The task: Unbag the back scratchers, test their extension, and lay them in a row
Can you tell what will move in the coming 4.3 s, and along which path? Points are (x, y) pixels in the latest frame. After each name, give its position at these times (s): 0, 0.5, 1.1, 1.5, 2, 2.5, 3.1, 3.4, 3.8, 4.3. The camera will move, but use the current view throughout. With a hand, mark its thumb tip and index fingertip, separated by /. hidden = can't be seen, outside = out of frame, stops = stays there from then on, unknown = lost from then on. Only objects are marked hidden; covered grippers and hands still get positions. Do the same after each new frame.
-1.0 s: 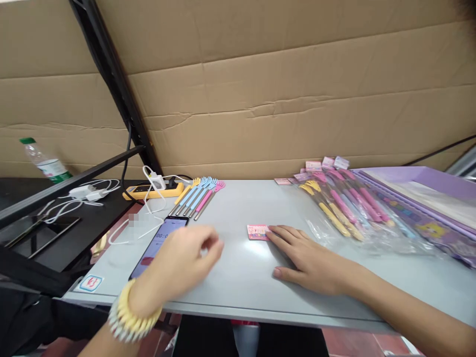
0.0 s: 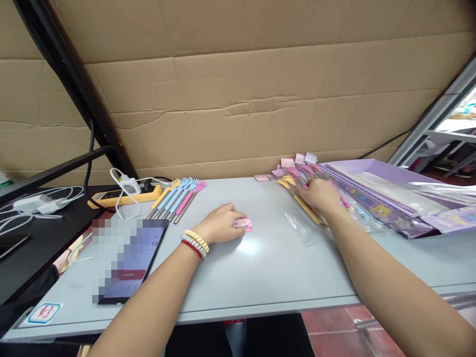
clear plastic bag: (290, 211) (290, 212) (234, 276) (220, 312) (208, 328) (207, 330) (200, 330) (220, 286) (199, 318) (244, 300)
pink label card: (262, 178) (262, 178) (222, 177) (235, 191) (238, 204) (238, 206) (250, 197) (251, 202) (239, 222) (237, 223)
left hand: (244, 230)/(249, 222) (249, 231)/(245, 215) (231, 195)/(230, 194) (243, 212)/(239, 213) (240, 222)/(236, 227) (241, 223)/(239, 226) (237, 233)/(242, 223) (218, 202)/(219, 199) (226, 209)/(222, 210) (229, 199)/(223, 194)
right hand: (299, 190)/(306, 191) (277, 203)/(282, 205) (240, 200)/(254, 204) (238, 213)/(239, 199) (250, 206)/(249, 197) (242, 212)/(243, 210) (253, 202)/(256, 201) (252, 203)/(254, 203) (240, 218)/(241, 218) (234, 222)/(241, 220)

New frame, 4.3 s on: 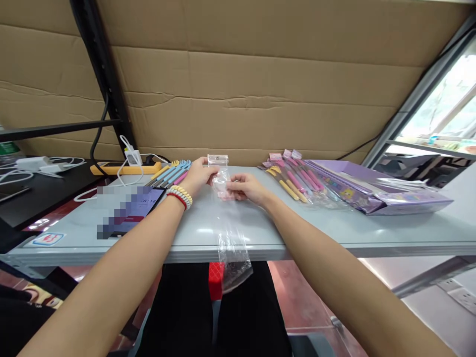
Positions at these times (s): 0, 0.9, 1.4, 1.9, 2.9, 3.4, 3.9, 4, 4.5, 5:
clear plastic bag: (228, 223) (254, 153) (377, 142) (361, 184) hidden hidden hidden hidden hidden hidden
pink back scratcher: hidden hidden hidden hidden hidden hidden hidden hidden (250, 167) (222, 165)
clear plastic bag: hidden hidden hidden hidden hidden hidden hidden hidden (248, 159) (225, 162)
pink label card: hidden hidden hidden hidden hidden hidden hidden hidden (245, 134) (241, 143)
left hand: (222, 167)/(217, 165) (206, 144)/(206, 149) (220, 182)/(214, 178) (220, 182)/(215, 188) unknown
right hand: (224, 181)/(231, 186) (279, 182)/(277, 176) (394, 172)/(398, 167) (371, 185)/(378, 188) (278, 170)/(277, 169) (268, 177)/(266, 175) (280, 171)/(287, 174) (283, 171)/(287, 176) (246, 160)/(252, 163) (221, 161)/(225, 164)

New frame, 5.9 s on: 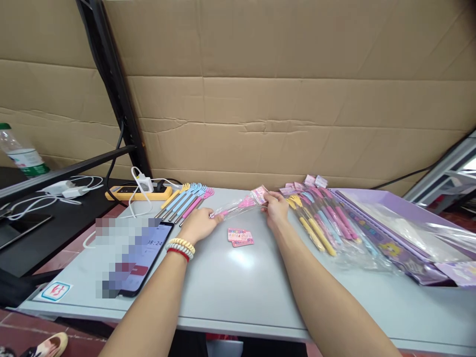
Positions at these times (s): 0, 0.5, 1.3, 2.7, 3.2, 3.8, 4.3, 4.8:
pink back scratcher: (219, 213) (219, 214) (216, 214) (210, 211) (214, 212) (219, 215) (221, 206) (230, 209)
clear plastic bag: (231, 208) (231, 210) (227, 209) (222, 203) (226, 206) (230, 210) (232, 199) (239, 200)
pink label card: (260, 194) (260, 199) (256, 198) (236, 232) stops
right hand: (263, 194)/(267, 194) (268, 197)/(272, 191) (261, 196)/(260, 196) (238, 230)/(238, 227) (256, 195)/(270, 188) (257, 200)/(257, 202) (249, 192)/(248, 197) (242, 194)/(245, 201)

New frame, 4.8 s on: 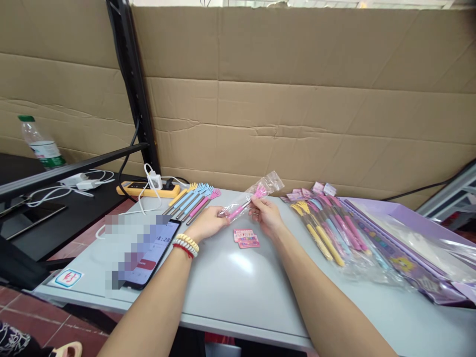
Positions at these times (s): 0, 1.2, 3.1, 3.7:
pink back scratcher: (238, 210) (196, 193) (268, 193) (223, 216)
clear plastic bag: (247, 202) (187, 181) (185, 181) (224, 179)
left hand: (232, 221)/(229, 223) (218, 195)/(212, 194) (190, 186)/(190, 185) (235, 198)/(233, 192)
right hand: (251, 196)/(253, 203) (220, 221)/(221, 217) (255, 199)/(259, 213) (240, 234)/(253, 242)

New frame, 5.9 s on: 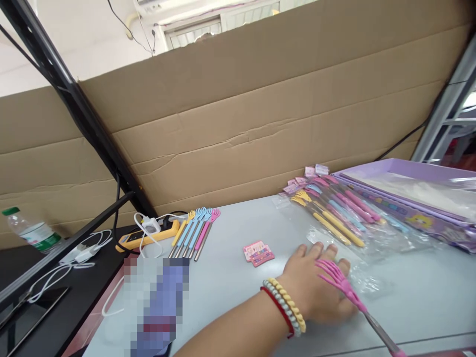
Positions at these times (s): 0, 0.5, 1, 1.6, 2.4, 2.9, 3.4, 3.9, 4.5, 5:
pink back scratcher: hidden hidden (296, 237) (233, 260) (230, 257) (229, 257) (229, 257) (235, 247) (245, 247) (246, 250)
clear plastic bag: (327, 248) (287, 223) (286, 225) (284, 220) (355, 199) (409, 182) hidden hidden hidden hidden
left hand: (365, 305)/(347, 266) (328, 262)/(303, 241) (268, 242)/(265, 236) (226, 224)/(235, 240) (224, 222)/(233, 238) (224, 223)/(234, 238) (224, 222)/(232, 237) (223, 222)/(241, 225) (238, 223)/(253, 236) (239, 224)/(253, 237)

